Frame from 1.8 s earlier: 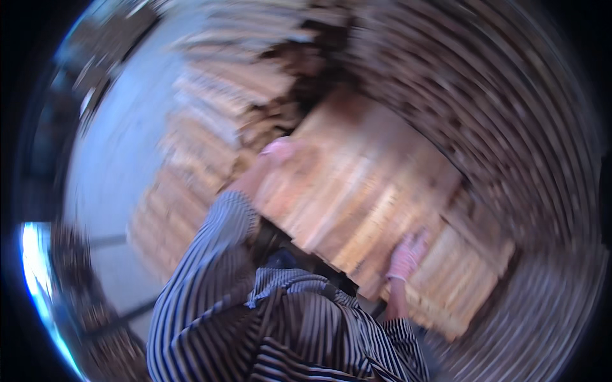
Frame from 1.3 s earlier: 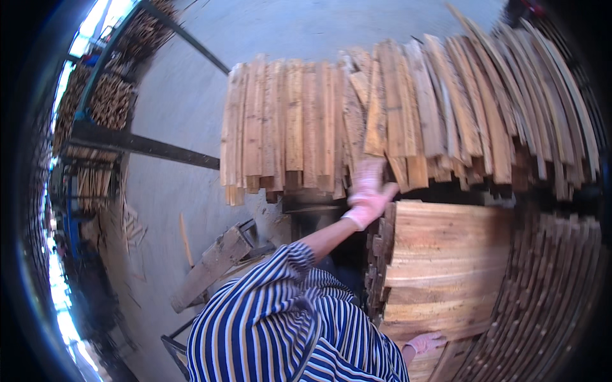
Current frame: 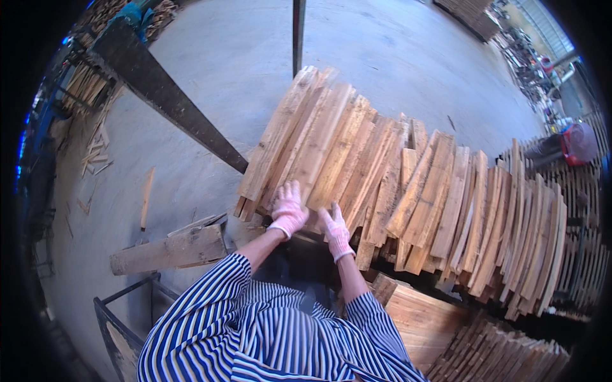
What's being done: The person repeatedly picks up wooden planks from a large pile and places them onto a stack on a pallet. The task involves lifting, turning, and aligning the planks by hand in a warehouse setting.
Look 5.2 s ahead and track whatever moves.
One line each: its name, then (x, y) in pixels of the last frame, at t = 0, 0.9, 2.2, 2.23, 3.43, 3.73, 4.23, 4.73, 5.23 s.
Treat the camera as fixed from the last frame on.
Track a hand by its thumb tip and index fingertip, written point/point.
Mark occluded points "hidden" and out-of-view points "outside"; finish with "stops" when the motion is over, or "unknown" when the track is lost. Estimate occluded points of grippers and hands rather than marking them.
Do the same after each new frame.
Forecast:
bundle of wooden planks: (320, 145) (327, 149) (385, 178) (401, 184) (379, 370) (381, 365) outside outside outside
left hand: (305, 208)/(298, 183) (309, 204)/(323, 211) (356, 207)/(364, 209) (366, 213)/(374, 215) (407, 364)/(403, 358) (409, 365)/(402, 354) (406, 380)/(400, 372) outside outside
right hand: (321, 207)/(333, 201) (338, 200)/(349, 188) (347, 263)/(384, 243) (357, 271)/(396, 251) outside outside outside outside outside

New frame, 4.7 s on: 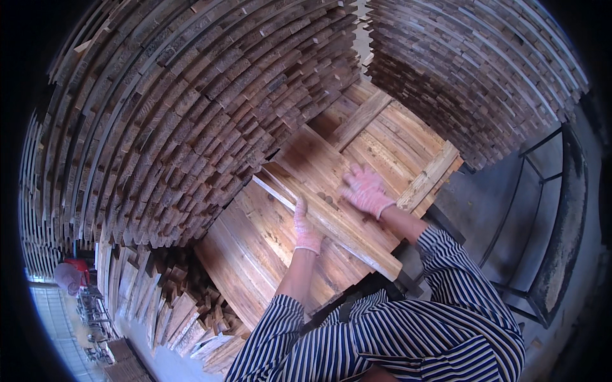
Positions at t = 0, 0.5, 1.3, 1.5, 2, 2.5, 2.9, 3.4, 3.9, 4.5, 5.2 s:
bundle of wooden planks: (325, 222) (338, 213) (350, 198) hidden hidden hidden hidden hidden hidden hidden hidden
bundle of wooden planks: hidden hidden hidden hidden (280, 373) (278, 373) (276, 377) (294, 381) (193, 361) (322, 221) (363, 177)
left hand: (301, 195)/(320, 191) (308, 189)/(329, 184) (367, 227)/(348, 186) (349, 227)/(318, 205) (306, 363)/(317, 351) (312, 361)/(314, 352) (316, 375)/(315, 369) outside/(290, 374) (227, 364)/(217, 348) (296, 221)/(309, 206) (345, 165)/(363, 163)
right hand: (342, 195)/(344, 174) (364, 173)/(365, 151) (376, 155)/(379, 140) (376, 149)/(380, 131) (296, 273)/(280, 260) (303, 368)/(282, 353) (285, 373)/(287, 364) outside/(300, 377) (251, 381)/(193, 344) (340, 223)/(346, 186) (371, 180)/(368, 156)

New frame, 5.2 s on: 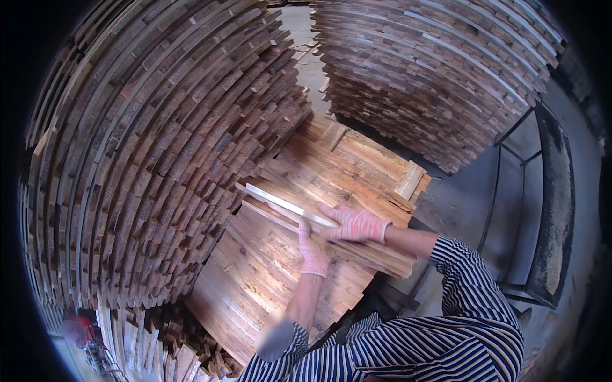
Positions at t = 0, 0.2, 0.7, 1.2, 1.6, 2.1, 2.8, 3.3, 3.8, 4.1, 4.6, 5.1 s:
wooden plank: hidden hidden hidden (340, 183) (364, 143) (379, 150) hidden hidden hidden hidden hidden hidden
reddish wooden plank: hidden hidden hidden hidden (319, 222) (342, 198) (418, 231) (237, 291) (220, 281) stops
left hand: (301, 218)/(320, 209) (306, 213)/(324, 205) (299, 214)/(320, 205) (307, 206)/(325, 197) (301, 206)/(316, 199) (333, 194)/(345, 194) (355, 249)/(332, 219) (304, 353)/(293, 347) (339, 380)/(343, 376) (294, 375)/(297, 368) outside outside
right hand: (327, 229)/(323, 203) (346, 200)/(346, 173) (321, 219)/(320, 197) (344, 200)/(346, 171) (362, 148)/(359, 138) (344, 230)/(351, 197) (411, 230)/(422, 217) (259, 289)/(241, 278) (233, 291)/(217, 280) outside/(268, 381) outside outside

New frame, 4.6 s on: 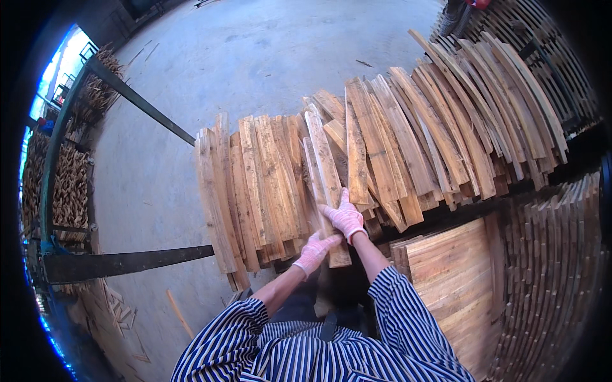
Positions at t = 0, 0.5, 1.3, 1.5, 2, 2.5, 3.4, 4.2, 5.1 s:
reddish wooden plank: (496, 267) (496, 267) (496, 267) (496, 267) (496, 267) (496, 267) (496, 267) (496, 267) (506, 279)
wooden plank: (327, 177) (346, 228) (444, 381) outside outside outside stops
wooden plank: (318, 196) (333, 223) (421, 295) (410, 299) (416, 311) (450, 282) stops
wooden plank: hidden hidden hidden hidden hidden (252, 245) (238, 215) (494, 345) (491, 348)
left hand: (345, 234)/(343, 227) (328, 206)/(343, 213) (428, 323)/(446, 293) (416, 328)/(437, 311) (425, 338)/(441, 326) (407, 333)/(415, 307) (258, 242)/(238, 221) (438, 289)/(448, 256) (492, 283)/(505, 265)
right hand: (332, 207)/(357, 191) (344, 280)/(356, 257) outside/(449, 381) outside outside outside/(453, 380) (339, 275)/(346, 250) (470, 342)/(489, 321) (482, 360)/(494, 348)

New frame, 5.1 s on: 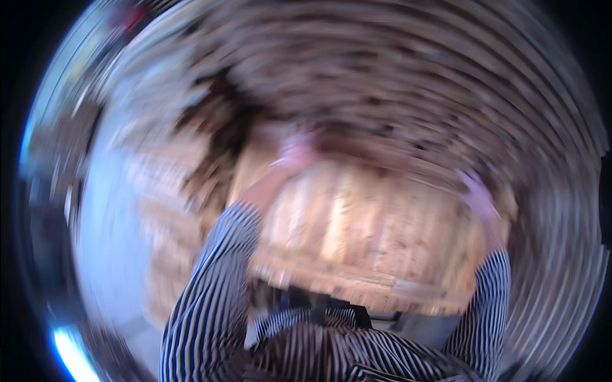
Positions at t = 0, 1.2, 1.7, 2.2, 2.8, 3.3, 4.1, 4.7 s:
small bundle of wooden planks: hidden (178, 323) (171, 285) (165, 258) (165, 258) (165, 258) (165, 258) hidden
bundle of wooden planks: hidden hidden hidden (182, 305) (211, 275) (213, 279) (185, 274) (176, 266)
pair of wooden planks: hidden hidden (170, 320) (170, 320) (183, 314) (183, 317) (175, 278) hidden
left hand: (330, 158)/(320, 127) (213, 333)/(215, 332) (184, 324)/(182, 328) (194, 314)/(198, 313) (201, 318)/(195, 327) (195, 318)/(195, 324) (190, 280)/(195, 273) (207, 298)/(220, 298)
right hand: (462, 195)/(458, 169) (206, 324)/(201, 301) (182, 300)/(179, 280) (180, 309)/(187, 291) (206, 286)/(216, 266) (211, 291)/(218, 270) (192, 289)/(196, 271) (182, 280)/(183, 252)

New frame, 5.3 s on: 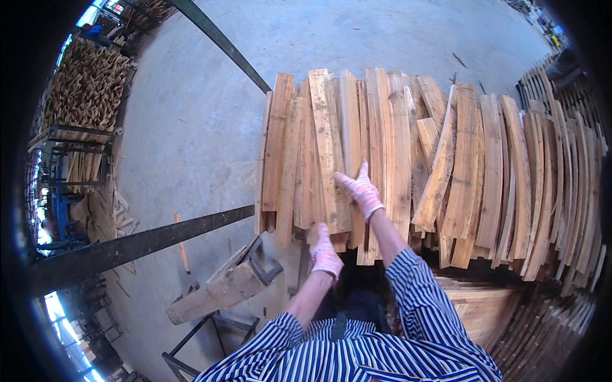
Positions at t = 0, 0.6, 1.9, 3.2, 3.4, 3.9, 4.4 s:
bundle of wooden planks: (335, 153) (348, 171) (576, 322) (463, 339) (465, 327) (470, 315) (476, 311)
left hand: (325, 224)/(329, 234) (330, 156)/(343, 158) (515, 357)/(542, 330) (473, 319)/(484, 292) (473, 313)/(491, 284) (488, 299)/(499, 278) (498, 296)/(508, 277)
right hand: (336, 176)/(368, 162) (359, 170)/(371, 162) outside/(536, 357) outside (459, 350)/(466, 358) (468, 325)/(472, 336) (478, 325)/(481, 334)

